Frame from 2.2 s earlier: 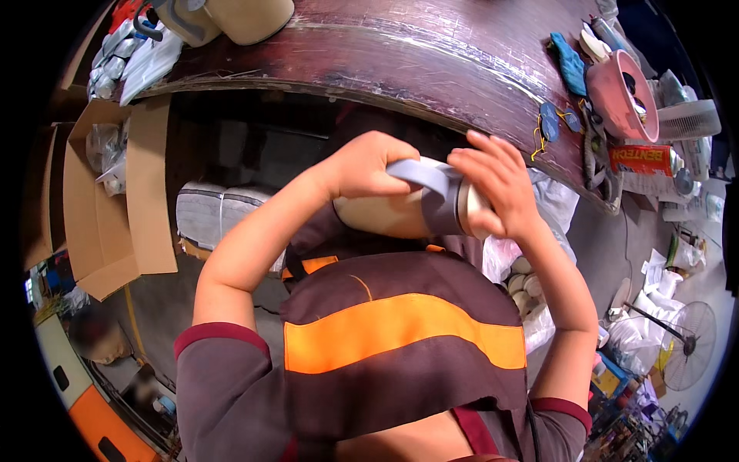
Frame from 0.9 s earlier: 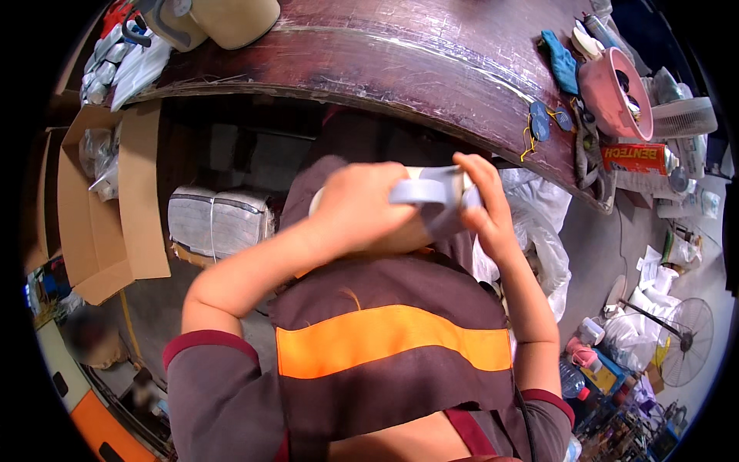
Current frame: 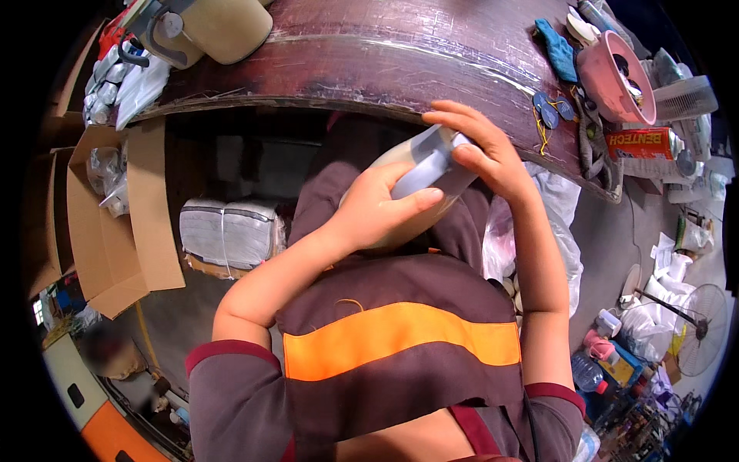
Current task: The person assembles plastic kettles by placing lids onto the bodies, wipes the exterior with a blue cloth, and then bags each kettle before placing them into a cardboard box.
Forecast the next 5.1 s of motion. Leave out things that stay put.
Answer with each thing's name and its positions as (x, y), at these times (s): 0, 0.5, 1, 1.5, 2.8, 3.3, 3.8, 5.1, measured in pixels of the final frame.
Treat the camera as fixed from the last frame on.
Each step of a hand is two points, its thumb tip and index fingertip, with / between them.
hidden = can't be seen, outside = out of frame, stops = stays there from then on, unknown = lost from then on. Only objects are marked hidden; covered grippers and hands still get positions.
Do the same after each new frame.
beige kettle with gray handle: (410, 191) (409, 168) (411, 168) (410, 171) (384, 137) (237, 17) outside outside
beige kettle with gray handle: hidden hidden hidden hidden outside outside outside (436, 208)
cream kettle lid with gray lever: (457, 139) (437, 96) (434, 94) (441, 104) (385, 33) outside outside outside
round blue tag with gold string: (545, 110) (548, 111) (505, 140) (376, 141) (366, 59) (221, 1) outside outside
left hand: (436, 195)/(428, 190) (427, 167)/(424, 163) (393, 140)/(415, 151) (374, 130)/(380, 131) (361, 130)/(364, 117) (198, 36)/(204, 36) (198, 16)/(202, 23) (424, 173)/(435, 162)
right hand: (454, 153)/(437, 118) (543, 105)/(563, 103) (525, 135)/(517, 138) (477, 164)/(467, 166) (453, 186)/(466, 151) (473, 93)/(477, 74) outside (470, 259)/(474, 256)

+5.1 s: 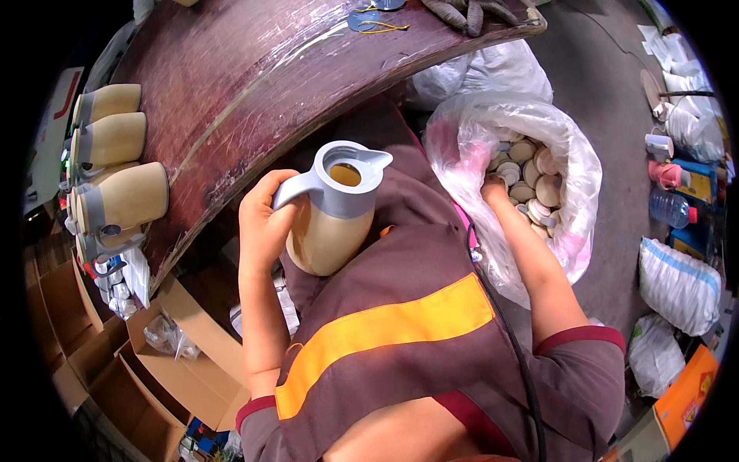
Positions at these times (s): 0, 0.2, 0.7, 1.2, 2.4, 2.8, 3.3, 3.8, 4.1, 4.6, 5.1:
beige kettle with gray handle: (331, 214) (333, 213) (332, 230) (298, 258) (306, 220) (307, 228) (277, 213) (280, 234) (280, 224) (271, 211) (254, 225)
cream kettle lid with gray lever: hidden hidden (370, 173) (316, 266) (315, 178) (308, 188) (262, 136) (278, 160) (276, 145) (256, 138) (259, 133)
round blue tag with gold string: (364, 21) (364, 21) (364, 21) (364, 21) (364, 21) (364, 21) (360, 31) (324, 78) (324, 78) (281, 206) (215, 221)
left hand: (297, 199)/(299, 181) (299, 198)/(301, 180) (312, 221)/(320, 191) (300, 181)/(294, 168) (289, 198)/(285, 181) (273, 197)/(274, 187) (276, 200)/(286, 211) (282, 222)/(293, 232) (292, 204)/(298, 211) (265, 194)/(273, 182) (229, 206)/(226, 203)
right hand: (476, 187)/(480, 181) (477, 194)/(481, 185) (431, 128)/(395, 119) (343, 286)/(295, 277) (314, 201)/(303, 153) (304, 216)/(291, 184) (348, 76)/(359, 35) (273, 188)/(260, 166) (287, 142)/(276, 115) (299, 200)/(310, 190) (288, 171)/(273, 179)

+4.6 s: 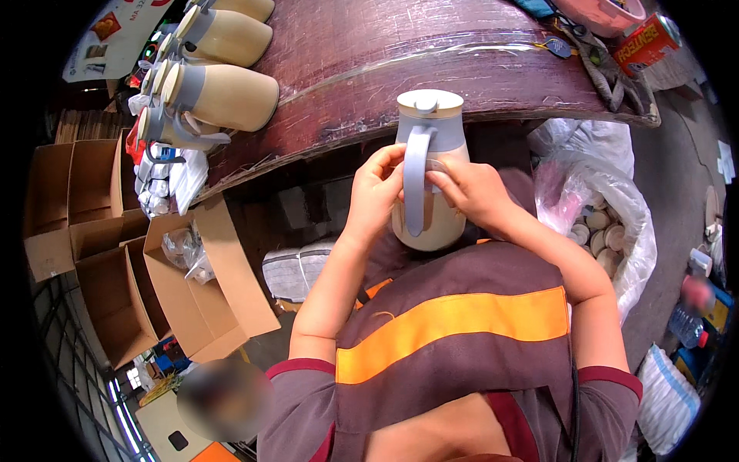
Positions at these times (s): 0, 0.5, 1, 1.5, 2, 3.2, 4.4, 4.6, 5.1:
beige kettle with gray handle: (431, 173) (427, 177) (437, 177) (425, 186) (368, 185) (242, 94) (204, 136) stops
beige kettle with gray handle: hidden hidden hidden hidden hidden outside (379, 49) (398, 208) (454, 197)
cream kettle lid with gray lever: (430, 102) (433, 99) (439, 100) (427, 108) (365, 101) (204, 72) (154, 134) stops
round blue tag with gold string: (425, 173) (388, 152) (404, 159) (421, 106) (346, 124) hidden hidden hidden hidden
left hand: (406, 156)/(412, 149) (374, 148)/(370, 144) (397, 183)/(409, 173) (411, 170)/(410, 174) (362, 166)/(363, 180) (321, 125)/(307, 98) (290, 117)/(282, 107) (365, 136)/(362, 109) (443, 183)/(458, 161)
right hand: (432, 177)/(441, 173) (470, 147)/(447, 145) (420, 172)/(402, 134) (461, 125)/(443, 100) (462, 175)/(448, 151) (446, 172)/(439, 160) (373, 56)/(389, 12) (410, 236)/(406, 154) (589, 232)/(605, 229)

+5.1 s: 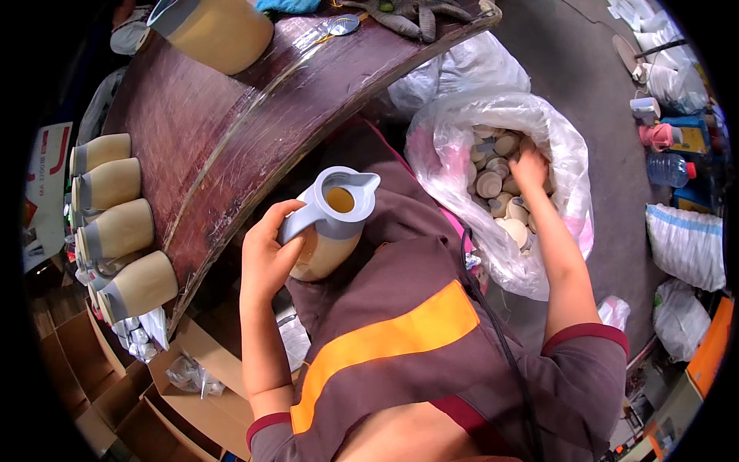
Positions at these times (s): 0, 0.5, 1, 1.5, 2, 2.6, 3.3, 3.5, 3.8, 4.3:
beige kettle with gray handle: (329, 229) (333, 225) (309, 240) (307, 265) (306, 233) (303, 276) (294, 234) (294, 229) (297, 230) (291, 233)
cream kettle lid with gray lever: hidden (473, 166) (334, 201) (306, 276) (305, 183) (300, 286) (235, 184) (234, 185) (236, 184) (240, 184)
round blue tag with gold string: (342, 24) (342, 24) (342, 24) (342, 24) (342, 24) (342, 24) (346, 24) (330, 98) (279, 182) (274, 254)
left hand: (298, 233)/(300, 206) (313, 239)/(310, 215) (323, 260)/(314, 240) (273, 213)/(274, 212) (287, 243)/(279, 226) (266, 240)/(267, 238) (260, 239)/(273, 233) (237, 246)/(282, 235) (243, 239)/(265, 225) (278, 249)/(287, 239)
right hand: (509, 161)/(524, 148) (484, 152)/(468, 140) (328, 220)/(327, 159) (312, 280)/(263, 251) (303, 207)/(285, 156) (336, 324)/(278, 306) (337, 57)/(350, 20) (358, 123)/(341, 97) (300, 164)/(297, 158) (288, 242)/(276, 232)

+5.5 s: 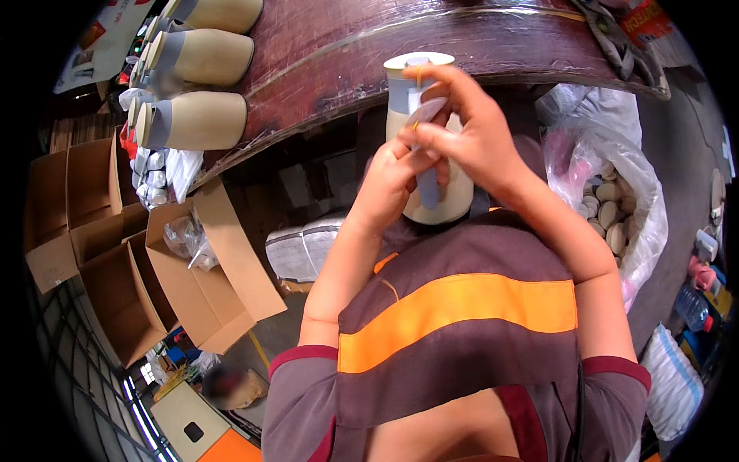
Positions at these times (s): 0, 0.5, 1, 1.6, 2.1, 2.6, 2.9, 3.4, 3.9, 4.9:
beige kettle with gray handle: (430, 150) (431, 153) (432, 144) (414, 149) (388, 114) (388, 129) (391, 135) (385, 132) (390, 135) (400, 126)
cream kettle lid with gray lever: (418, 62) (412, 61) (373, 47) (355, 63) (302, 57) (313, 66) (318, 70) (315, 68) (323, 70) (312, 58)
round blue tag with gold string: (426, 112) (393, 92) (339, 74) (327, 67) (265, 78) (281, 101) (287, 111) (285, 107) (291, 112) hidden
blue cloth: outside outside outside outside outside (395, 117) (417, 143) (411, 151) (427, 164) outside
left hand: (428, 142)/(438, 136) (386, 116)/(416, 122) (323, 99)/(350, 100) (316, 110)/(354, 107) (285, 84)/(311, 71) (305, 80)/(331, 73) (317, 83)/(346, 76) (312, 78)/(340, 73) (325, 83)/(354, 78) (281, 101)/(304, 101)
right hand: (416, 123)/(412, 80) (490, 84)/(485, 75) (620, 46)/(622, 38) outside outside (401, 143)/(406, 130) (416, 153)/(417, 145) (410, 147)/(414, 141) (425, 164)/(422, 154) (562, 16)/(557, 12)

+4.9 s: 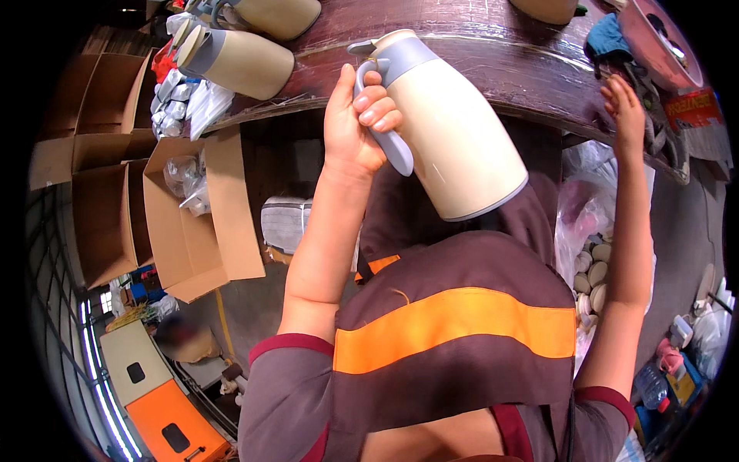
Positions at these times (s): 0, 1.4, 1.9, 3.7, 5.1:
beige kettle with gray handle: (448, 129) (456, 129) (458, 132) (452, 118) (458, 103)
cream kettle lid with gray lever: (389, 39) (417, 35) (421, 41) (423, 45) (408, 17)
blue cloth: (607, 40) (607, 40) (607, 40) (584, 22) (491, 144)
orange Bentech spray can: (691, 107) (651, 111) (666, 122) (703, 118) (703, 118)
left hand: (344, 68)/(369, 75) (372, 60)/(399, 72) (373, 68)/(400, 80) (367, 78)/(396, 91) (395, 27)/(426, 34)
right hand: (615, 81)/(611, 76) (645, 72)/(657, 38) unknown

